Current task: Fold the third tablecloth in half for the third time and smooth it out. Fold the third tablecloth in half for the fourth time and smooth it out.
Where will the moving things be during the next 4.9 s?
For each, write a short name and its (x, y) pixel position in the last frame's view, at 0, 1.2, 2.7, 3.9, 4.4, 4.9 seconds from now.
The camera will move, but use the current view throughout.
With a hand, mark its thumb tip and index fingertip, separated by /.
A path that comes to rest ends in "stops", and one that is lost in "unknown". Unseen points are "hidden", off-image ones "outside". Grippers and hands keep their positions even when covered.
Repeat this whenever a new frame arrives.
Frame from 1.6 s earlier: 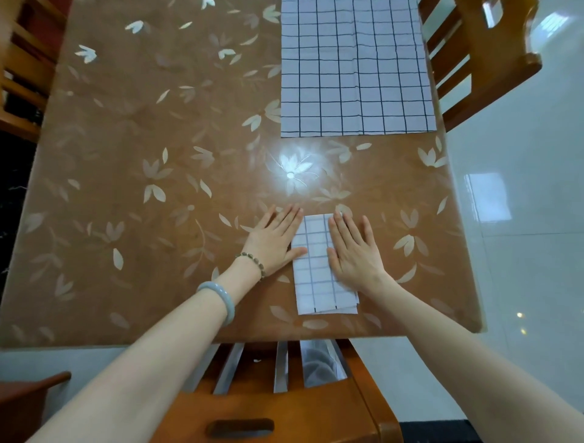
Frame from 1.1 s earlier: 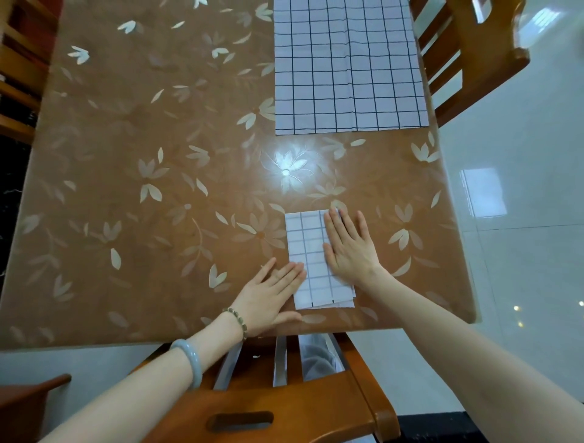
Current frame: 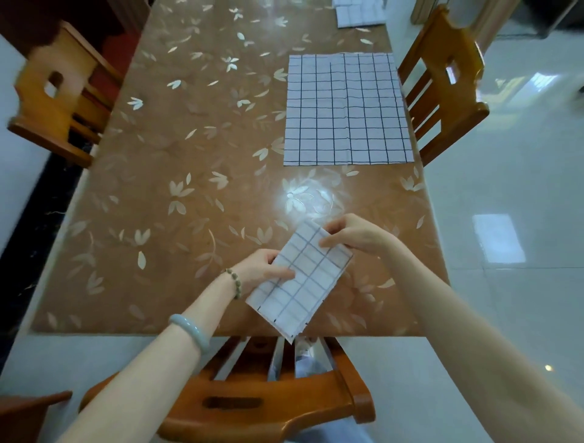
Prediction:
white grid-patterned tablecloth: (300, 279) (114, 287) outside outside outside outside
left hand: (296, 276)/(299, 268) (56, 318)/(59, 316) outside outside outside outside
right hand: (319, 244)/(319, 244) (151, 263)/(161, 259) outside outside outside outside

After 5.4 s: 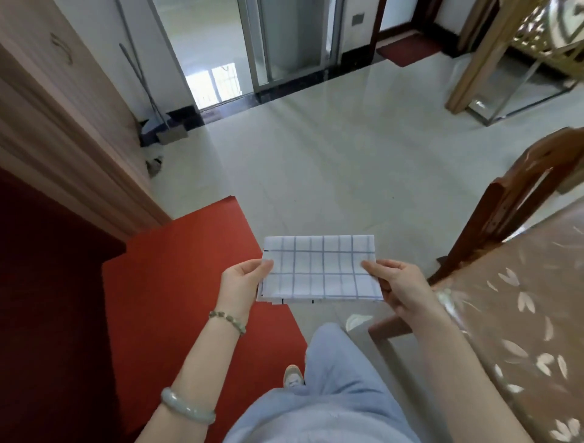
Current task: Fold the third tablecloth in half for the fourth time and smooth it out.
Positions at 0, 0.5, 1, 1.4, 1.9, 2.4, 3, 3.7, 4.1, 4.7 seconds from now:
white grid-patterned tablecloth: (320, 268) (359, 154) (416, 102) (464, 62) (531, 57) outside outside outside outside outside
left hand: (274, 262)/(274, 262) (330, 135)/(324, 143) (392, 82)/(391, 89) (446, 39)/(445, 45) (514, 36)/(513, 39) outside outside outside outside outside
right hand: (361, 265)/(360, 265) (391, 152)/(391, 154) (445, 99)/(445, 103) (489, 60)/(488, 63) (559, 53)/(555, 57) outside outside outside outside outside

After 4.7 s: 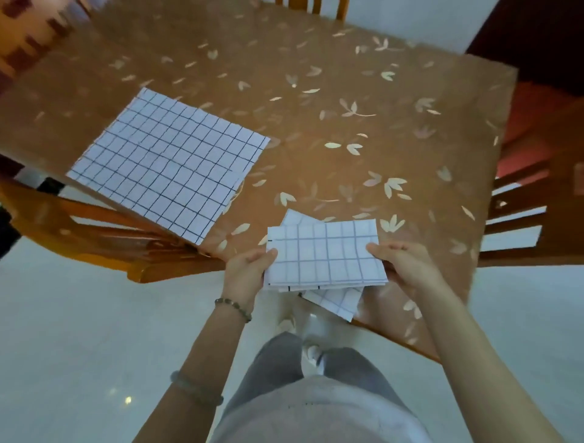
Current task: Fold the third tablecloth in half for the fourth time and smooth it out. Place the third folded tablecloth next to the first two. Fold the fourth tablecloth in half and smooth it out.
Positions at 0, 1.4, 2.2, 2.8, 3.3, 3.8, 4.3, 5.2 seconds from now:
white grid-patterned tablecloth: (325, 255) (391, 296) (401, 278) stops
white grid-patterned tablecloth: (172, 162) (172, 162) (172, 162) (172, 162) (172, 162) (172, 162) (172, 162) (182, 173)
left hand: (275, 252)/(278, 255) (410, 258)/(404, 253) (377, 225)/(355, 158) (105, 254)/outside outside outside (45, 112)/(48, 76) (152, 87)/(159, 82)
right hand: (368, 248)/(367, 252) (379, 324)/(377, 333) (409, 256)/(451, 204) (172, 266)/(193, 159) outside (19, 173)/(34, 111) (80, 121)/(127, 91) (268, 140)/(273, 137)

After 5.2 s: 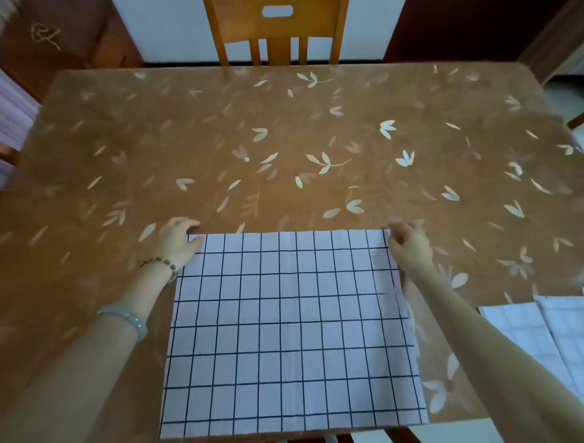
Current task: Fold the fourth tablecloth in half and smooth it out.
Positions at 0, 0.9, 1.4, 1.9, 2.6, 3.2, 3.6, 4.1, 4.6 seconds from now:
white grid-patterned tablecloth: (291, 324) (296, 301) (300, 306) (302, 321) (299, 327) stops
left hand: (201, 237)/(199, 224) (193, 221)/(190, 220) unknown
right hand: (395, 238)/(389, 229) (396, 216)/(396, 215) (421, 255)/(427, 254) (421, 338)/(422, 340) (420, 364)/(416, 358) (382, 324)/(379, 314) (300, 314)/(298, 292) (338, 304)/(344, 276) (334, 303)/(332, 273)

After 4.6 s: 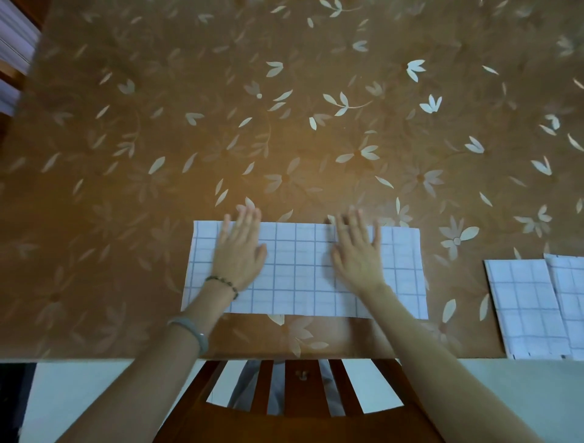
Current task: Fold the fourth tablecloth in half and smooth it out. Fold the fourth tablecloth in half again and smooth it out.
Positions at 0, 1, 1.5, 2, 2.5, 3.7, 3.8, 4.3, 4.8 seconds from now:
white grid-patterned tablecloth: (305, 269) (305, 269) (304, 270) (301, 268) (316, 272) (368, 274) stops
left hand: (262, 237)/(253, 206) (224, 241)/(204, 213) (211, 257)/(207, 249) (204, 253)/(209, 243) (258, 250)/(257, 211) (341, 250)/(334, 225) (341, 257)/(329, 226) (347, 260)/(329, 227) (333, 267)/(322, 236)
right hand: (340, 246)/(340, 218) (379, 256)/(386, 224) (308, 263)/(305, 231) (305, 275)/(307, 224) (309, 293)/(311, 223) (411, 260)/(419, 268) (414, 254)/(419, 264) (421, 245)/(422, 242) (335, 252)/(328, 232)

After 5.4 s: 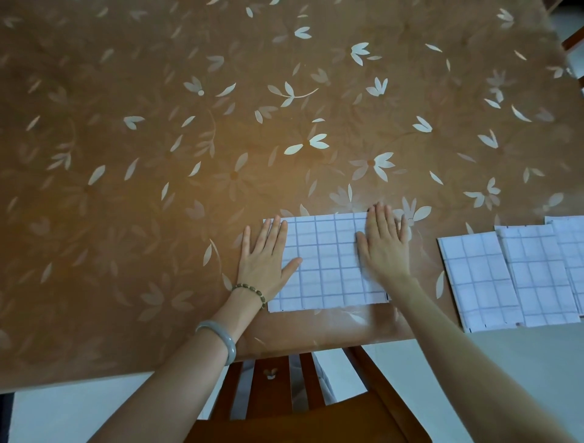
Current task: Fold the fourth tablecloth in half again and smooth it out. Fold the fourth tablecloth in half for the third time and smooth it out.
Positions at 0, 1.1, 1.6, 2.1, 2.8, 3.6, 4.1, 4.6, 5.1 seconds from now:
white grid-patterned tablecloth: (327, 261) (327, 261) (328, 261) (279, 264) (258, 265) (256, 266) (260, 266) (267, 266) (285, 260)
left hand: (298, 255)/(280, 224) (280, 311)/(266, 255) (291, 254)/(269, 246) (230, 255)/(227, 266) (210, 261)/(203, 266) (213, 281)/(211, 266) (221, 287)/(216, 263) (244, 287)/(246, 245) (283, 281)/(281, 232)
right hand: (363, 232)/(375, 211) (355, 243)/(363, 220) (352, 244)/(364, 219) (297, 270)/(294, 246) (259, 259)/(255, 222) (264, 274)/(256, 241) (274, 292)/(263, 269) (261, 300)/(257, 234) (282, 253)/(278, 240)

